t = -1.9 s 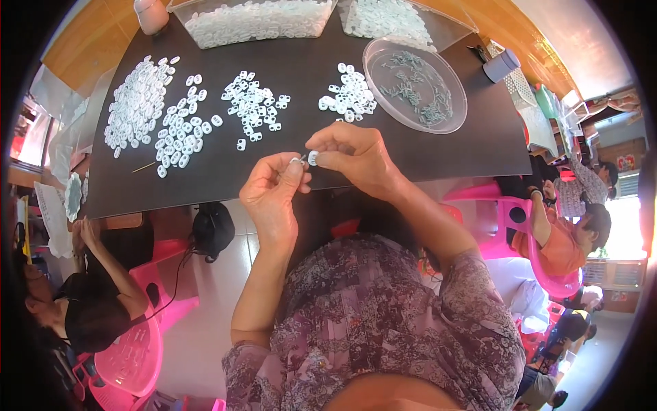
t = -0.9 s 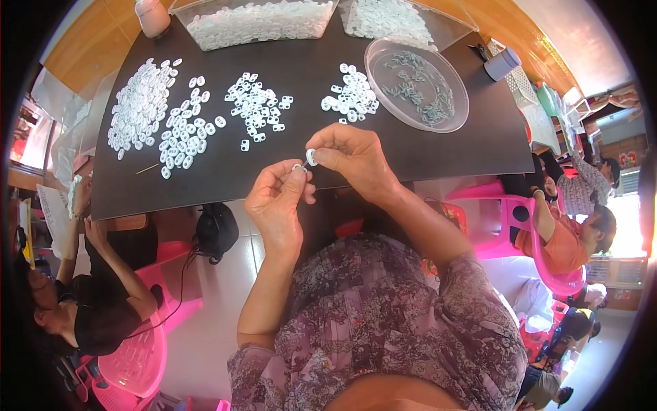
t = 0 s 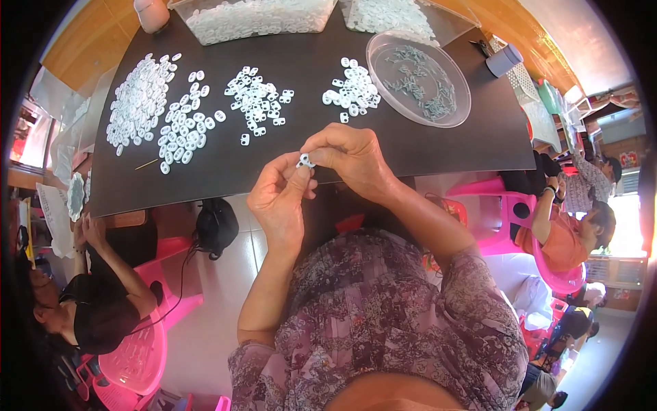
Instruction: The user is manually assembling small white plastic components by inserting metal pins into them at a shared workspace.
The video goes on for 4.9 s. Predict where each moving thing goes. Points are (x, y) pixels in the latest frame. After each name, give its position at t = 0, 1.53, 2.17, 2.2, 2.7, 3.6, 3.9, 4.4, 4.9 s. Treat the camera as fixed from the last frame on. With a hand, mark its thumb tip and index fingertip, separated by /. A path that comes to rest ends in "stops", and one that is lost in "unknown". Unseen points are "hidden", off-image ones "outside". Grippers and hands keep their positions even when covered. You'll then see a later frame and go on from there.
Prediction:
white two-hole plastic base piece: (302, 165) (324, 168) (327, 174) (327, 175) (326, 177) (322, 184) (319, 188) (316, 191) (316, 173)
white oval plastic cap piece: (305, 158) (322, 162) (325, 168) (325, 168) (326, 172) (321, 179) (319, 182) (317, 187) (318, 170)
left hand: (304, 166)/(299, 154) (313, 163)/(313, 155) (317, 173)/(315, 158) (317, 174)/(315, 159) (316, 176)/(315, 165) (313, 186)/(312, 169) (313, 192)/(310, 174) (313, 195)/(307, 181) (307, 186)/(309, 165)
right hand: (314, 156)/(309, 152) (332, 173)/(333, 153) (331, 182)/(333, 158) (330, 182)/(333, 159) (328, 184)/(333, 162) (327, 188)/(333, 170) (322, 191)/(327, 175) (316, 192)/(324, 177) (337, 166)/(339, 158)

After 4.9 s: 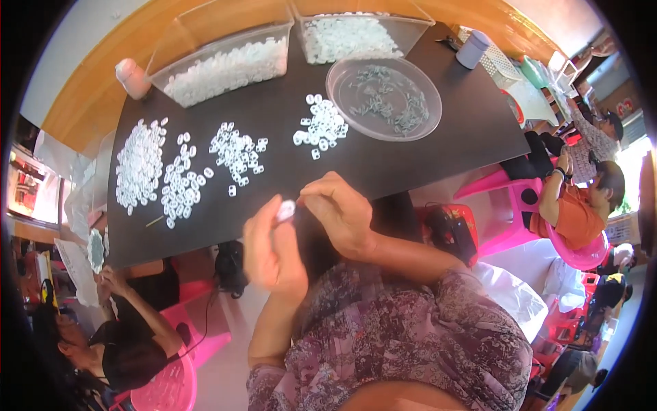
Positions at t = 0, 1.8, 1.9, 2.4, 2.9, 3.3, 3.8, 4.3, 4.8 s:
white two-hole plastic base piece: (315, 154) (315, 154) (315, 154) (313, 151) (313, 160) (313, 167) (313, 177) stops
right hand: (308, 200)/(307, 193) (380, 58)/(381, 58) (394, 78)/(395, 77) (390, 131)/(391, 128) (375, 153)/(376, 148) (349, 167)/(348, 160) (325, 177)/(323, 180) (339, 156)/(340, 152) (361, 104)/(357, 105)

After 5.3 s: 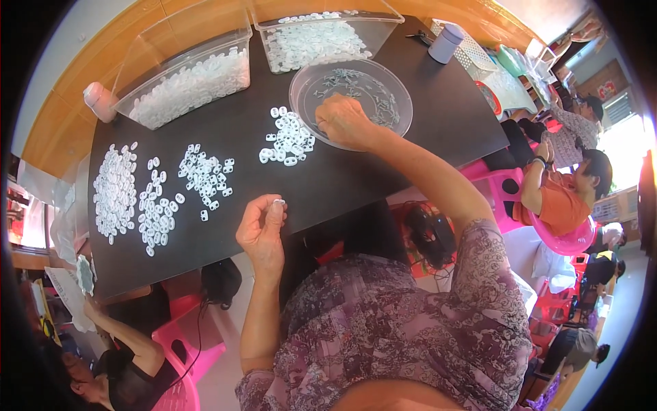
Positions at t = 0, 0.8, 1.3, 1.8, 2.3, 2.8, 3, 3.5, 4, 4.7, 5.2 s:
white two-hole plastic base piece: (279, 201) (280, 203) (280, 203) (280, 204) (280, 204) (276, 203) (273, 207) (273, 214) (269, 215) stops
small grey metal pin: hidden hidden hidden hidden hidden hidden (284, 201) (278, 214) (272, 216) stops
right hand: (323, 121)/(325, 122) (332, 116)/(326, 118) (334, 121)/(332, 124) (328, 125)/(322, 124) (334, 124)/(335, 124) (318, 163)/(314, 160) (294, 199)/(290, 194) (283, 213)/(283, 205) (279, 216)/(279, 211) (276, 214)/(275, 212) (275, 215)/(273, 211)

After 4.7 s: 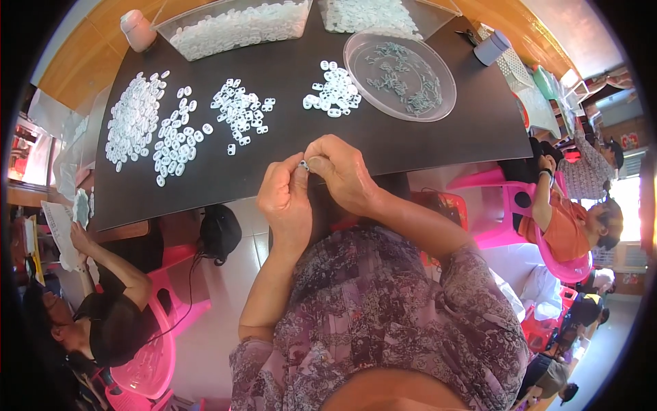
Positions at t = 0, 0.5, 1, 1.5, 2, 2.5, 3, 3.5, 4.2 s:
white two-hole plastic base piece: (303, 163) (297, 164) (297, 160) (295, 158) (295, 157) (292, 149) (291, 151) (297, 155) (298, 157)
small grey metal pin: (306, 164) (301, 164) (302, 159) (302, 156) (301, 155) (297, 150) (297, 152) (303, 152) (304, 154)
white oval plastic cap piece: hidden hidden hidden hidden (311, 110) (304, 145) (304, 151) (311, 143) (307, 147)
left hand: (304, 167)/(302, 158) (298, 166)/(296, 158) (297, 162)/(297, 153) (295, 160)/(294, 151) (294, 159)/(292, 150) (290, 149)/(291, 144) (288, 151)/(290, 147) (296, 156)/(295, 146) (298, 158)/(298, 150)
right hand: (312, 161)/(310, 159) (310, 163)/(308, 158) (315, 156)/(314, 153) (322, 104)/(321, 99) (321, 112)/(321, 103) (314, 147)/(305, 138) (311, 155)/(305, 149) (320, 145)/(313, 137) (317, 148)/(309, 140)

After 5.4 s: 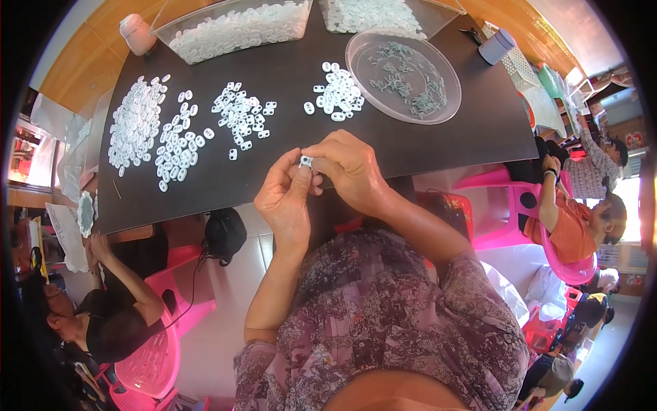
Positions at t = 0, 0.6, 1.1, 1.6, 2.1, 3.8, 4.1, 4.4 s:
white two-hole plastic base piece: (304, 165) (303, 164) (304, 167) (305, 170) (305, 169) (300, 178) stops
white oval plastic cap piece: (306, 160) (305, 160) (301, 161) (303, 165) (303, 163) (299, 172) (297, 176) (297, 178)
left hand: (305, 166)/(301, 151) (298, 165)/(298, 157) (292, 164)/(294, 157) (295, 167)/(296, 158) (298, 168)/(294, 155) (294, 181)/(290, 162) stops
right hand: (320, 161)/(311, 153) (316, 166)/(309, 154) (311, 171)/(309, 152) (309, 176)/(311, 160) (309, 177)/(311, 157) (307, 185)/(304, 163) (303, 188)/(303, 167) (304, 188)/(304, 169)

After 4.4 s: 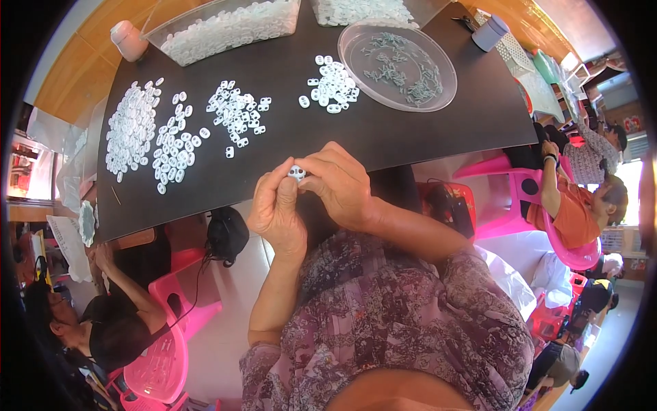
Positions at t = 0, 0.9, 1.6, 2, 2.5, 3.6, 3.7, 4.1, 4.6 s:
white two-hole plastic base piece: (297, 176) (293, 181) (318, 142) hidden hidden hidden hidden hidden hidden
white oval plastic cap piece: (296, 172) (293, 177) (318, 140) hidden hidden hidden hidden hidden hidden
left hand: (293, 178)/(287, 161) (284, 186)/(284, 170) (292, 149)/(290, 133) (292, 112)/(303, 99) (309, 86)/(310, 75) (319, 135)/(318, 133) (319, 138)/(319, 135) (321, 148)/(318, 142) (307, 143)/(309, 138)
right hand: (303, 182)/(301, 162) (296, 183)/(298, 168) (327, 142)/(327, 133) outside outside (372, 74)/(372, 76) (371, 76)/(371, 78) (366, 77)/(369, 78) (380, 75)/(383, 74)

